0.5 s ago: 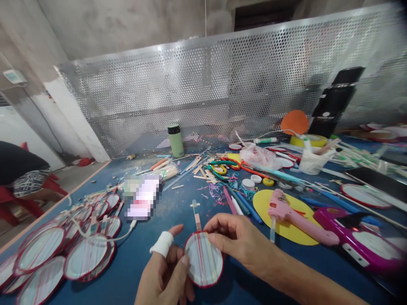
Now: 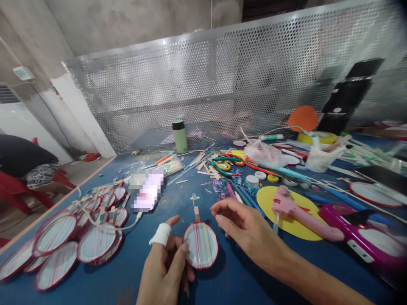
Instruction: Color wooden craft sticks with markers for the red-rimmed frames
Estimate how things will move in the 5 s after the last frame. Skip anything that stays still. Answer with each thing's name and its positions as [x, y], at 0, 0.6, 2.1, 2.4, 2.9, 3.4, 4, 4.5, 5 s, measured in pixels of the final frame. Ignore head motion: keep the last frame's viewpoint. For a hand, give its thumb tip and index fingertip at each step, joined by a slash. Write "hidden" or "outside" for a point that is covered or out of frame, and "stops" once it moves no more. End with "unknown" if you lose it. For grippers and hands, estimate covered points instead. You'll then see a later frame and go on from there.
red-rimmed round frame with stick handle: [200, 245] [186, 241] [120, 197] [122, 198] [126, 199] stops
left hand: [189, 238]/[174, 214] [172, 235]/[160, 213] [108, 193]/[110, 186] [108, 193]/[108, 192] [107, 197]/[110, 195] [131, 191]/[124, 201] [215, 220]/[205, 227] unknown
right hand: [216, 216]/[212, 214] [214, 221]/[211, 219] [212, 225]/[208, 217] [212, 227]/[207, 218] [211, 227]/[208, 221] [213, 232]/[207, 232] unknown

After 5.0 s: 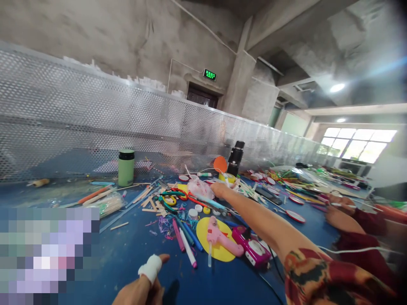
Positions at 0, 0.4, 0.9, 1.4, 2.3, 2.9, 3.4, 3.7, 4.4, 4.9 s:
red-rimmed round frame: hidden [212, 183] [148, 231] [148, 243] [158, 237] [149, 247] [135, 285] outside outside outside
thin purple rubber band: hidden hidden hidden hidden [176, 209] [172, 217] [151, 233] [148, 248] [159, 247] [148, 250]
right hand: [210, 194]/[210, 189] [216, 191]/[214, 192] [147, 256]/[146, 260] [158, 238]/[155, 243] [179, 209]/[175, 210] [176, 214]/[173, 219] [153, 243]/[154, 239] [151, 251]/[148, 248] [162, 233]/[159, 232] [172, 232]/[174, 246]

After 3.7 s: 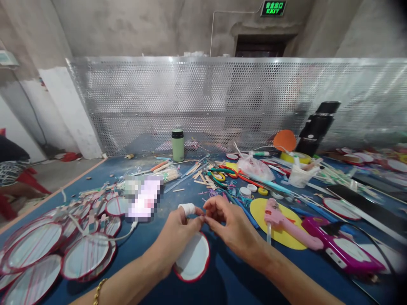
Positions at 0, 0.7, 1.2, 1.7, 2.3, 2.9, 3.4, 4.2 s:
red-rimmed round frame: [191, 257] [196, 273] [190, 255] [189, 226] [196, 233] [206, 218] [206, 206] [199, 203]
thin purple rubber band: [204, 213] [214, 215] [206, 215] hidden hidden hidden hidden hidden
left hand: [210, 217]/[205, 217] [217, 228]/[209, 239] [207, 215]/[199, 225] [183, 194]/[183, 193] [192, 196]/[192, 192] [201, 211]/[196, 215] [203, 204]/[195, 211] [195, 201]/[190, 207]
right hand: [207, 217]/[204, 213] [217, 205]/[213, 203] [230, 204]/[233, 217] [195, 226]/[188, 208] [189, 225]/[188, 218] [195, 220]/[195, 208] [197, 211]/[193, 217] [205, 231]/[198, 211]

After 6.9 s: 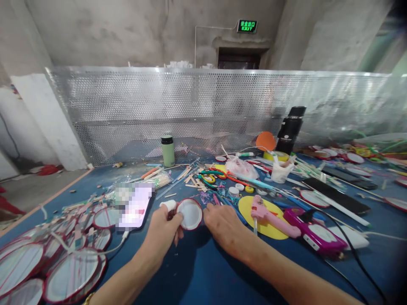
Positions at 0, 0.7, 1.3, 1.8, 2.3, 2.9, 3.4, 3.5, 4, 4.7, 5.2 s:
red-rimmed round frame: [189, 214] [204, 242] [202, 237] [203, 253] [202, 242] [192, 216] [197, 222] [198, 223] [197, 215] [192, 214] [191, 214]
thin pale rubber band: hidden [202, 213] [199, 215] [206, 218] [212, 210] [201, 205] [195, 220] [195, 221] [191, 214] hidden hidden
left hand: [187, 213]/[183, 217] [202, 223]/[204, 220] [200, 220]/[202, 224] [203, 231]/[202, 241] [201, 221]/[205, 226] [192, 205]/[188, 203] [195, 216]/[193, 219] [195, 216]/[193, 222] [192, 210]/[189, 214] [189, 209]/[188, 198] [188, 209]/[186, 200]
right hand: [212, 217]/[209, 223] [206, 210]/[206, 215] [201, 222]/[199, 219] [212, 209]/[206, 216] [214, 208]/[202, 200] [196, 213]/[193, 196] [188, 229]/[190, 218] [189, 229]/[197, 221] [187, 222]/[181, 224] [196, 242]/[177, 212] [199, 239]/[180, 210]

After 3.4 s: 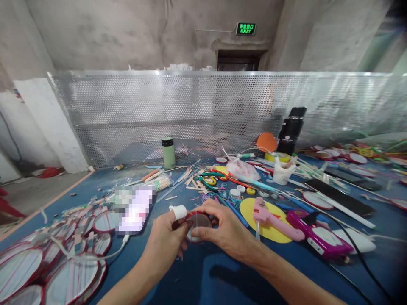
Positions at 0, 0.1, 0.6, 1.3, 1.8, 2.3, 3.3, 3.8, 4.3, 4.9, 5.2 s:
red-rimmed round frame: [198, 226] [199, 227] [198, 219] [193, 218] [192, 218] [187, 215] [195, 221] [196, 226] stops
left hand: [196, 220]/[194, 222] [196, 220]/[194, 226] [193, 214]/[190, 218] [190, 212]/[188, 201] [189, 212]/[187, 204] [184, 210]/[182, 203] [192, 215]/[188, 208] [190, 221]/[193, 223] [190, 225]/[197, 225] [187, 225]/[197, 225] [189, 225]/[201, 220]
right hand: [189, 234]/[191, 222] [190, 233]/[198, 225] [187, 227]/[182, 228] [197, 247]/[178, 216] [200, 244]/[181, 214] [205, 244]/[186, 215] [203, 214]/[199, 209] [198, 220]/[195, 220] [201, 220]/[199, 229] [200, 222]/[194, 231] [200, 222]/[196, 233]

